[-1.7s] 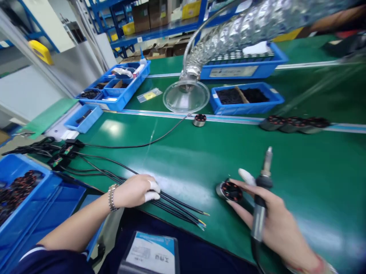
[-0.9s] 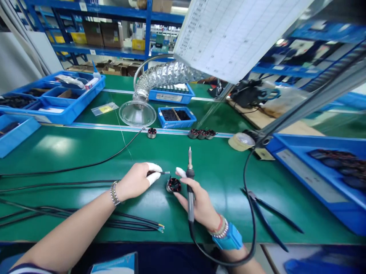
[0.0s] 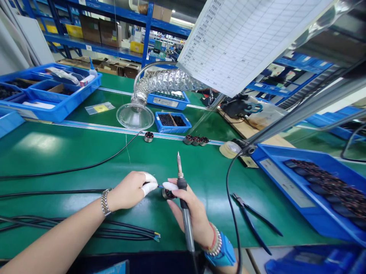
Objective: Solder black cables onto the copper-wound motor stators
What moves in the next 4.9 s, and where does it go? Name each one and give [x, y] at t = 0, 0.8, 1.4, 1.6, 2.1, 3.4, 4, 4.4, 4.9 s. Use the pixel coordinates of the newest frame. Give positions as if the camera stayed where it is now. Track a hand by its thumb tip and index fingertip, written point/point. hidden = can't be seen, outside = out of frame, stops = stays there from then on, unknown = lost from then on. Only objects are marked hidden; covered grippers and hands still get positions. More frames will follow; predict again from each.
soldering iron: [185, 205] [186, 201] [189, 187] [189, 188] [174, 185] [177, 186] [183, 191] [185, 186] [183, 187]
black cable: [71, 192] [67, 193] [73, 188] [73, 188] [74, 178] [70, 192] [70, 190] [67, 192] [70, 188]
left hand: [157, 184]/[157, 191] [157, 189]/[153, 199] [158, 187]/[158, 189] [157, 184]/[157, 186] [156, 189]/[154, 193] [152, 177]/[154, 176] [152, 175]/[154, 176] [156, 189]/[154, 196] [151, 181]/[160, 185]
right hand: [172, 201]/[172, 194] [170, 195]/[172, 188] [167, 186]/[175, 174] [168, 185]/[175, 173] [161, 184]/[158, 172] [164, 178]/[166, 171] [163, 181]/[173, 171] [161, 188]/[169, 172] [163, 185]/[168, 173]

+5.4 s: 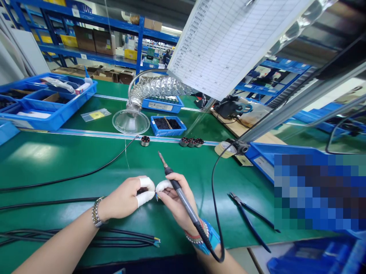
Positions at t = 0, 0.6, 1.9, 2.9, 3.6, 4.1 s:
soldering iron: [180, 193] [178, 197] [176, 193] [175, 188] [203, 193] [208, 193]
black cable: [69, 200] [63, 210] [73, 203] [85, 199] [89, 193] [88, 194]
left hand: [153, 193]/[151, 200] [155, 205]/[153, 205] [153, 190]/[150, 199] [155, 184]/[153, 187] [155, 187]/[154, 193] [154, 187]/[153, 192]
right hand: [160, 193]/[168, 179] [158, 202]/[165, 188] [162, 192]/[161, 177] [161, 190]/[162, 178] [188, 190]/[183, 180] [192, 190]/[187, 187]

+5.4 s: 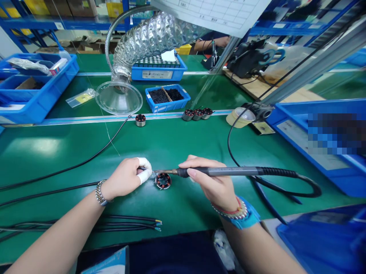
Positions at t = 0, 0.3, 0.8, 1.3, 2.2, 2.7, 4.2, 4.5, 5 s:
soldering iron: [208, 171] [207, 171] [207, 172] [211, 172] [206, 175] [174, 173] [168, 183] [171, 183] [176, 177]
black cable: [70, 188] [70, 188] [70, 188] [70, 187] [69, 189] [67, 196] [62, 201] stops
right hand: [187, 170]/[181, 169] [186, 170]/[181, 169] [187, 170]/[181, 169] [189, 170]/[183, 168] [185, 165]/[183, 159] [159, 173]/[158, 162] [158, 179]/[152, 174] [159, 175]/[153, 171] [159, 180]/[159, 171]

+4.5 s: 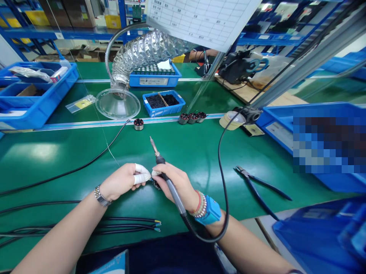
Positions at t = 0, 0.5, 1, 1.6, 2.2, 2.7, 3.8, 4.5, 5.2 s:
soldering iron: [169, 183] [174, 177] [172, 177] [205, 188] [208, 187] [208, 189] [202, 184] [169, 186] [167, 185]
black cable: [66, 202] [66, 202] [65, 204] [71, 202] [73, 200] [73, 200] [73, 200] [69, 202] [68, 205]
right hand: [157, 175]/[152, 172] [158, 181]/[158, 171] [157, 176]/[156, 163] [184, 181]/[177, 172] [185, 184]/[178, 182] [186, 186]/[177, 183] [181, 176]/[179, 172] [159, 183]/[153, 174] [157, 179]/[152, 171]

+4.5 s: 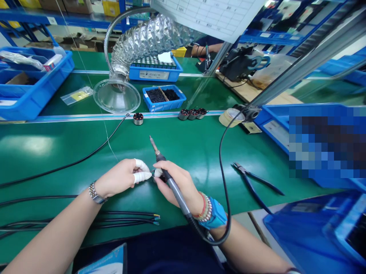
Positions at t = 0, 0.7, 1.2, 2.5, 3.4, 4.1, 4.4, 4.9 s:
soldering iron: [170, 181] [167, 180] [169, 179] [177, 173] [210, 179] [210, 180] [208, 180] [214, 180]
right hand: [159, 178]/[153, 169] [158, 173]/[152, 165] [158, 173]/[151, 169] [159, 173]/[160, 157] [187, 176]/[178, 174] [186, 177]/[178, 175] [185, 177]/[176, 175] [189, 176]/[181, 174]

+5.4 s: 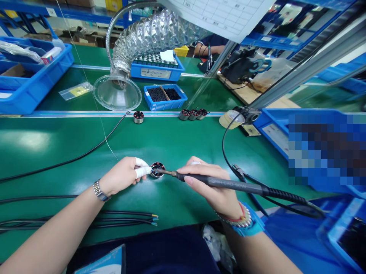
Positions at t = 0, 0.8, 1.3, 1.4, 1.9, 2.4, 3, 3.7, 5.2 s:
soldering iron: [210, 181] [219, 181] [235, 179] [238, 179] [250, 149] [243, 128] [170, 177] [196, 169] [174, 179]
copper-wound motor stator: [157, 170] [157, 170] [157, 170] [157, 170] [157, 170] [157, 170] [157, 170] [180, 189] [164, 173]
black cable: [66, 196] [66, 197] [66, 196] [65, 197] [74, 197] [71, 196] [66, 195] [62, 201] [68, 194]
left hand: [152, 169]/[147, 180] [152, 169]/[147, 179] [152, 169]/[147, 178] [152, 169]/[147, 178] [152, 169]/[146, 179] [152, 169]/[147, 179] [147, 169]/[147, 161] [146, 171]/[142, 181] [157, 172]/[153, 178]
right hand: [186, 177]/[178, 175] [193, 176]/[185, 173] [206, 173]/[199, 169] [209, 172]/[202, 168] [230, 140]/[226, 138] [230, 122]/[227, 119] [160, 177]/[156, 171] [175, 167]/[172, 163] [163, 172]/[161, 164]

